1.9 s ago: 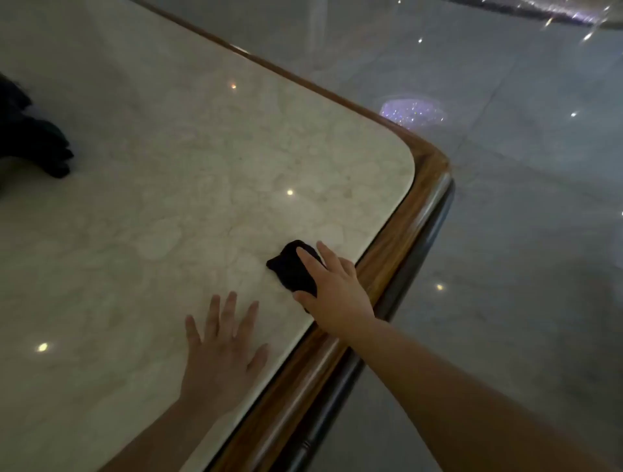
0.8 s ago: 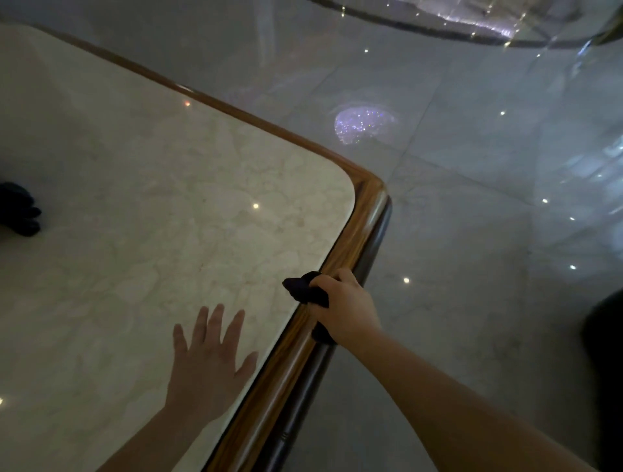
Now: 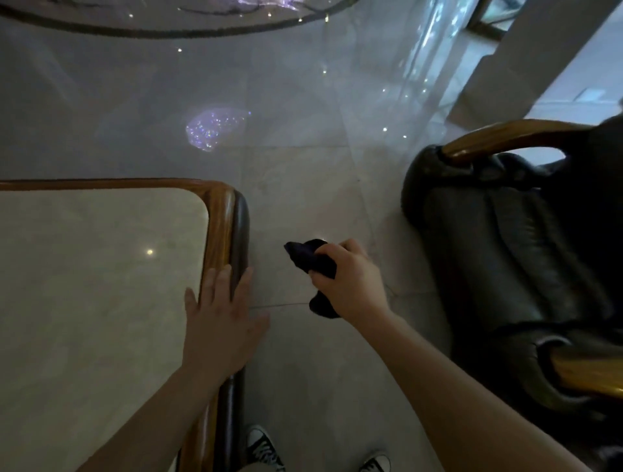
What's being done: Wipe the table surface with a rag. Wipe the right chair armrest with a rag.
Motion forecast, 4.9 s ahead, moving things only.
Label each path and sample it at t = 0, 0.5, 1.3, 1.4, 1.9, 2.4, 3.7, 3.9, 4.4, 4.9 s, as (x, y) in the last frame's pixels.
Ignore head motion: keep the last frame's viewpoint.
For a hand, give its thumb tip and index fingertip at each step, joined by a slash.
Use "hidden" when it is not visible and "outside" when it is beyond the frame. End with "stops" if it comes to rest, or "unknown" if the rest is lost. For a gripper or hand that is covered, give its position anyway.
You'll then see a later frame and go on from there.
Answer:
dark navy rag: (318, 269) (532, 320) outside outside outside outside outside outside outside outside
left hand: (265, 310)/(245, 273) (475, 331)/(447, 281) outside outside outside outside outside stops
right hand: (313, 271)/(314, 255) (526, 321)/(530, 302) outside outside outside outside outside outside outside outside

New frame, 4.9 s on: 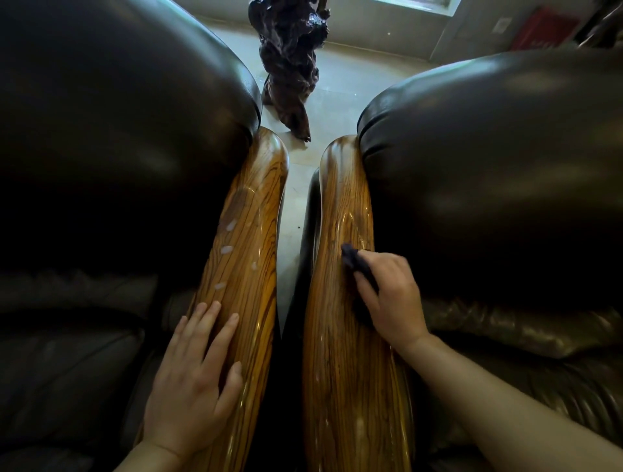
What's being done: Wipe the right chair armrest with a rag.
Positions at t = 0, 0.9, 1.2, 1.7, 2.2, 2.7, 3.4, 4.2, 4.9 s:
dark navy rag: (359, 274) (339, 228) (346, 265) (346, 323) (350, 339) (346, 188) (327, 208) (365, 309) (346, 286)
right hand: (360, 273)/(359, 252) (330, 236)/(324, 220) (340, 280)/(332, 255) (324, 360)/(307, 343) (315, 361)/(303, 335) (331, 195)/(333, 183) (312, 217)/(309, 208) (347, 322)/(346, 294) (334, 301)/(335, 273)

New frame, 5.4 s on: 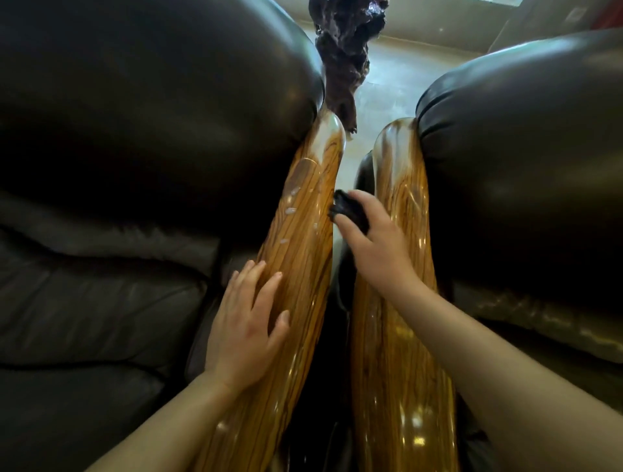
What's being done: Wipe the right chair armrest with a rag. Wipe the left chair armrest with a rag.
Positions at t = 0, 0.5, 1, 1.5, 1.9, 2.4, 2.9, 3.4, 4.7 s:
dark navy rag: (349, 212) (288, 255) (325, 221) (328, 169) (320, 202) (332, 163) (323, 127) (296, 179) (284, 195)
left hand: (283, 312)/(277, 275) (275, 324)/(272, 293) (293, 279)/(287, 260) (296, 282)/(293, 248) stops
right hand: (338, 213)/(344, 186) (289, 271)/(282, 253) (317, 228)/(332, 204) (319, 169)/(328, 153) (310, 212)/(310, 189) (332, 139)/(331, 125) (315, 130)/(315, 120) (294, 178)/(287, 171) (282, 187)/(276, 178)

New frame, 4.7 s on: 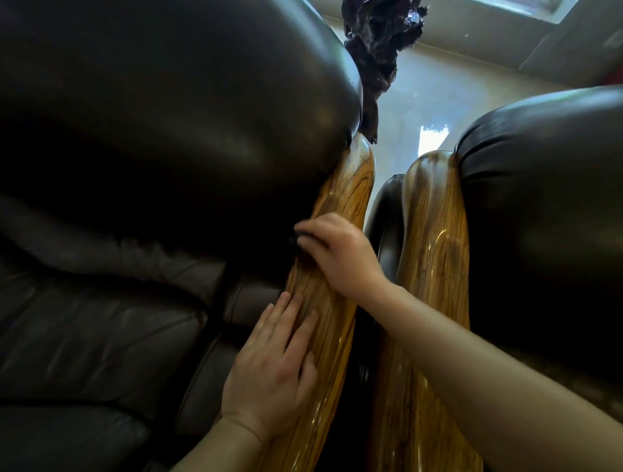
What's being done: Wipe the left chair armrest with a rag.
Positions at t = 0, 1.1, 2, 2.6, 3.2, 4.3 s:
dark navy rag: (307, 242) (333, 203) (329, 217) (320, 248) (254, 426) outside
left hand: (310, 352)/(312, 311) (308, 351)/(311, 309) (310, 354)/(312, 312) (309, 349)/(310, 309) outside outside
right hand: (305, 234)/(299, 221) (318, 210)/(322, 186) (320, 226)/(329, 196) (313, 263)/(306, 241) (247, 468)/(240, 423) outside

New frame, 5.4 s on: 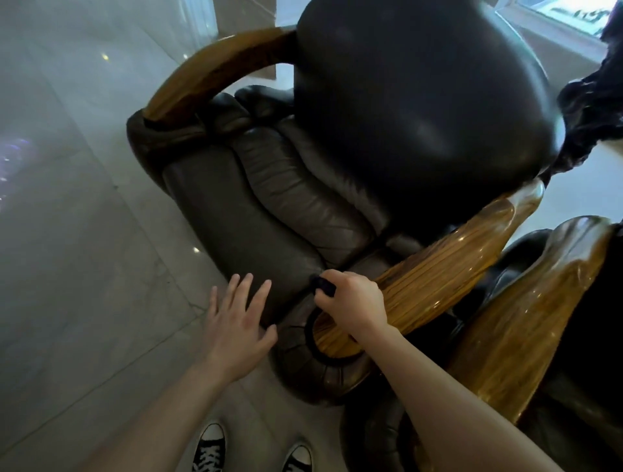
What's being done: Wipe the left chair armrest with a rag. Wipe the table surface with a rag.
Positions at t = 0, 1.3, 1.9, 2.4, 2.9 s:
dark navy rag: (329, 291) outside outside hidden outside
left hand: (274, 324)/(266, 277) outside unknown
right hand: (315, 289)/(318, 283) outside outside unknown

